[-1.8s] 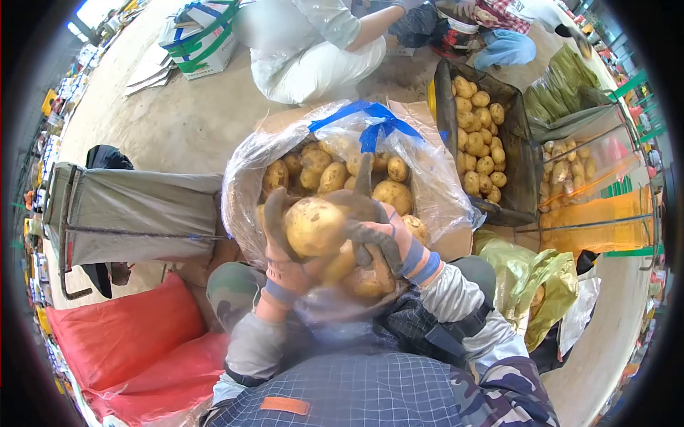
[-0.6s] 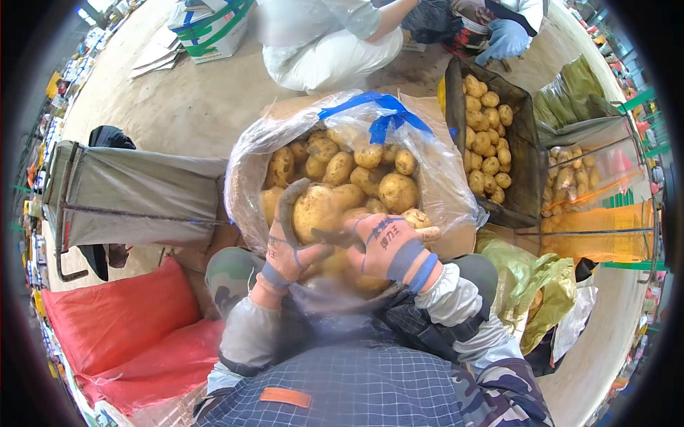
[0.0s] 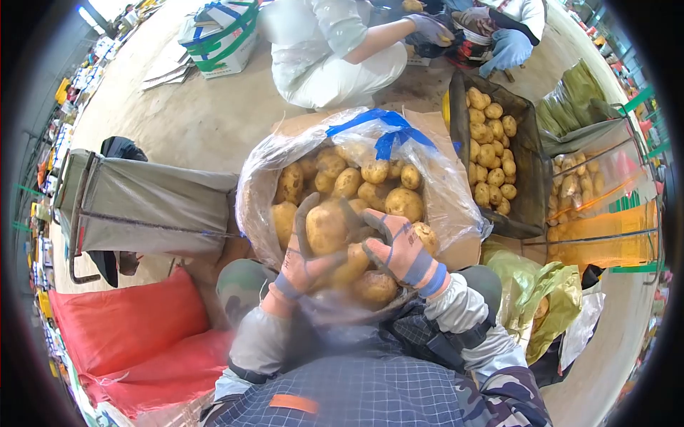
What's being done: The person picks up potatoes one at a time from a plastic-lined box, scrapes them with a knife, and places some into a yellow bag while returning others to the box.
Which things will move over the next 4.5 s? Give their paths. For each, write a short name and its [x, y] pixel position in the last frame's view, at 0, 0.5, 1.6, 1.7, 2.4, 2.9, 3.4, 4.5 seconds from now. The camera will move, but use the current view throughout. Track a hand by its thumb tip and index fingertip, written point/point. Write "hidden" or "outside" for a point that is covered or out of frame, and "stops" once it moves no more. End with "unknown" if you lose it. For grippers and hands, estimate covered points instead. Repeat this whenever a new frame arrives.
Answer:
wooden-handled knife: [379, 235] [390, 250] [387, 239] [396, 236] [496, 206] [485, 223] [517, 209] hidden
round yellow potato: [327, 227] [330, 229] [313, 237] [313, 239] [501, 152] hidden hidden hidden
smooth oval potato: hidden hidden hidden hidden hidden [335, 251] [362, 243] [366, 225]
left hand: [344, 259]/[318, 200] [342, 252]/[321, 200] [278, 217]/[322, 208] [275, 221]/[321, 206] [332, 236]/[330, 204] [368, 282]/[364, 245] [358, 246]/[358, 212] [363, 160]/[355, 136]
right hand: [363, 242]/[364, 208] [354, 265]/[360, 253] [363, 250]/[363, 220] [367, 234]/[373, 206] [503, 160]/[489, 159] [498, 196]/[493, 198] [519, 186]/[512, 183] [360, 205]/[361, 195]

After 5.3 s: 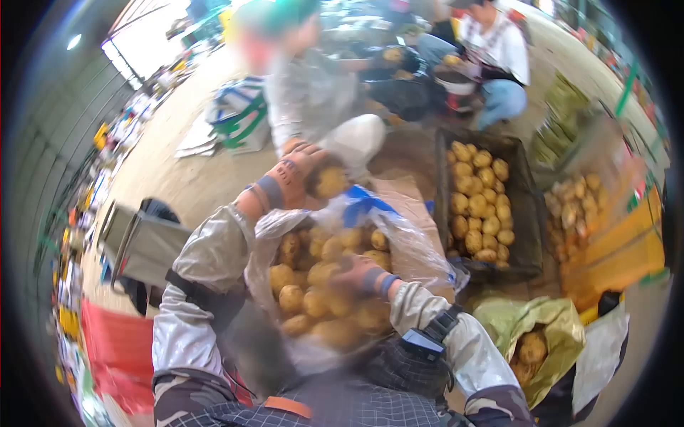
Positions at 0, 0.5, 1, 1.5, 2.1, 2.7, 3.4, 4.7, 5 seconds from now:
wooden-handled knife: hidden [374, 267] [370, 296] [333, 297] [345, 270] [351, 267] [354, 267] [357, 273] [356, 272]
smooth oval potato: [325, 278] [341, 283] [331, 292] [288, 292] [303, 260] stops
small blemished potato: [329, 180] [91, 375] hidden hidden hidden hidden hidden hidden hidden
left hand: [330, 198]/[343, 161] [104, 370]/[83, 361] [105, 381]/[95, 382] [292, 302]/[296, 266] [310, 272]/[311, 248] [313, 270]/[305, 241] [310, 272]/[302, 239] stops
right hand: [332, 278]/[342, 263] [339, 266]/[344, 260] [331, 276]/[349, 275] [309, 275]/[312, 273] [333, 276]/[340, 255] [334, 270]/[338, 251] [336, 275]/[334, 251] [345, 276]/[338, 253] [344, 274]/[335, 254]

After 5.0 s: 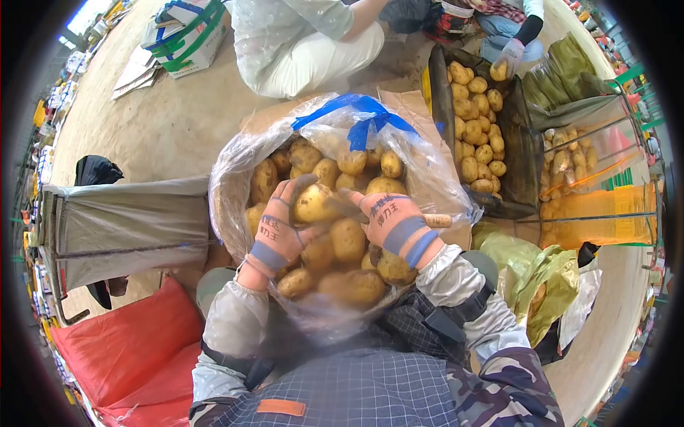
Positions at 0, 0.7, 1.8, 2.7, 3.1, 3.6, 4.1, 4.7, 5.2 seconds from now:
wooden-handled knife: [385, 215] [387, 214] [361, 220] [385, 247] [398, 229] [386, 242] [387, 258] [404, 235] [394, 230]
smooth oval potato: [316, 204] [321, 205] [311, 220] [343, 207] [364, 194] [354, 202] [346, 214] [371, 196] [336, 194]
dark-spotted potato: hidden hidden hidden [300, 132] [326, 142] [184, 263] outside hidden hidden
left hand: [328, 225]/[314, 177] [331, 227]/[317, 179] [301, 205]/[325, 190] [316, 200]/[297, 174] [334, 168]/[309, 116] [156, 294]/[163, 252] outside [171, 291]/[164, 268] [350, 218]/[334, 168]
right hand: [370, 219]/[351, 189] [373, 240]/[359, 188] [338, 230]/[330, 175] [350, 206]/[344, 200] [372, 186]/[370, 185] [361, 192]/[352, 198] [357, 203]/[345, 203] [385, 191]/[372, 190] [371, 178]/[351, 195]

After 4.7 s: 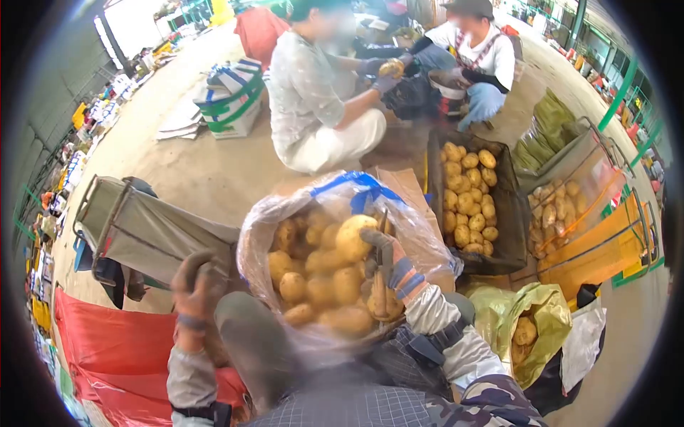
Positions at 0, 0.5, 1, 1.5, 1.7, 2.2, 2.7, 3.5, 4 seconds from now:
wooden-handled knife: [381, 267] [369, 256] [357, 261] [374, 254] [369, 262] [455, 235] [463, 242] [392, 278] [379, 288]
smooth oval potato: [357, 237] [331, 229] [328, 236] [359, 212] [352, 220] [460, 200] hidden hidden hidden
large mud-patched potato: [386, 300] [386, 300] [386, 300] [386, 300] [386, 300] [386, 300] [389, 290] [359, 240] [350, 246]
left hand: [210, 268]/[209, 253] [338, 242]/[332, 214] [313, 239]/[321, 235] [335, 225]/[329, 189] [354, 240]/[343, 198] [338, 240]/[338, 227] [398, 283]/[383, 264] [332, 233]/[340, 222] [321, 245]/[325, 229]
right hand: [365, 232]/[359, 234] [354, 220]/[342, 233] [329, 248]/[333, 232] [371, 208]/[359, 220] [363, 217]/[351, 229] [469, 193]/[461, 198] [471, 207]/[461, 212] [377, 234]/[362, 237] [372, 246]/[359, 246]

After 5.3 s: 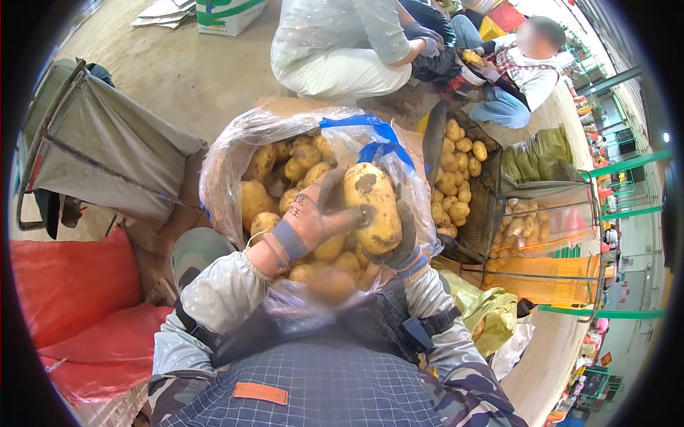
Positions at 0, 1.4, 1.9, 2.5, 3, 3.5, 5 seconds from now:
wooden-handled knife: [374, 269] [432, 196] [431, 200] [430, 199] [429, 201] [429, 199] [372, 219]
large mud-patched potato: [372, 208] [482, 163] [477, 167] [477, 168] [480, 167] [478, 166] outside
left hand: [364, 216]/[350, 173] [355, 204]/[355, 195] [359, 215]/[357, 205] [357, 223]/[358, 213] [359, 229]/[356, 218] [361, 242]/[358, 226] [97, 310]/[113, 255]
right hand: [404, 203]/[367, 192] [481, 172]/[449, 149] [480, 173]/[444, 153] [477, 173]/[442, 155] [480, 173]/[444, 153] [476, 175]/[445, 155] [348, 195]/[346, 193]

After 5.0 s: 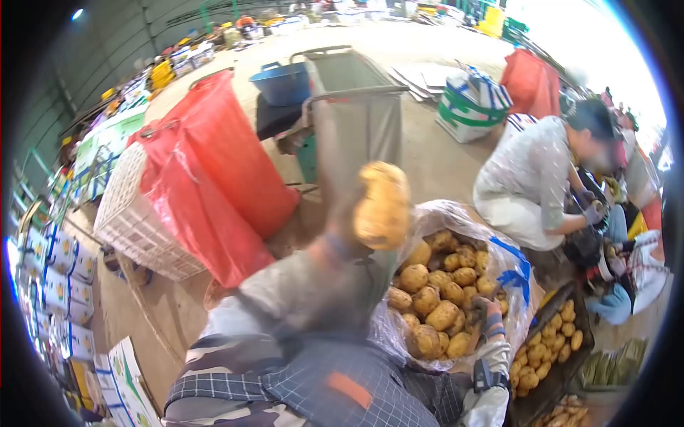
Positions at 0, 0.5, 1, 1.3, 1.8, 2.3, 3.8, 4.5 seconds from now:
wooden-handled knife: [478, 326] [479, 332] [472, 334] [472, 306] [513, 324] [485, 306] [506, 289] [500, 291]
large mud-patched potato: [382, 206] [130, 159] hidden hidden hidden hidden hidden hidden
plump brownish potato: [423, 342] [423, 342] [423, 342] [423, 342] [439, 343] [465, 291] [472, 286] [488, 280]
left hand: [358, 183]/[391, 180] [114, 151]/[127, 148] [154, 176]/[153, 173] [286, 182]/[292, 161] [436, 355]/[449, 334] [490, 263]/[487, 289] [467, 269]/[481, 264] [490, 286]/[503, 265]
right hand: [476, 297]/[475, 297] [482, 302]/[478, 300] [465, 309]/[466, 309] [463, 312]/[468, 308] [505, 323]/[511, 324] [477, 310]/[486, 300] [479, 293]/[499, 269] [494, 296]/[510, 278]

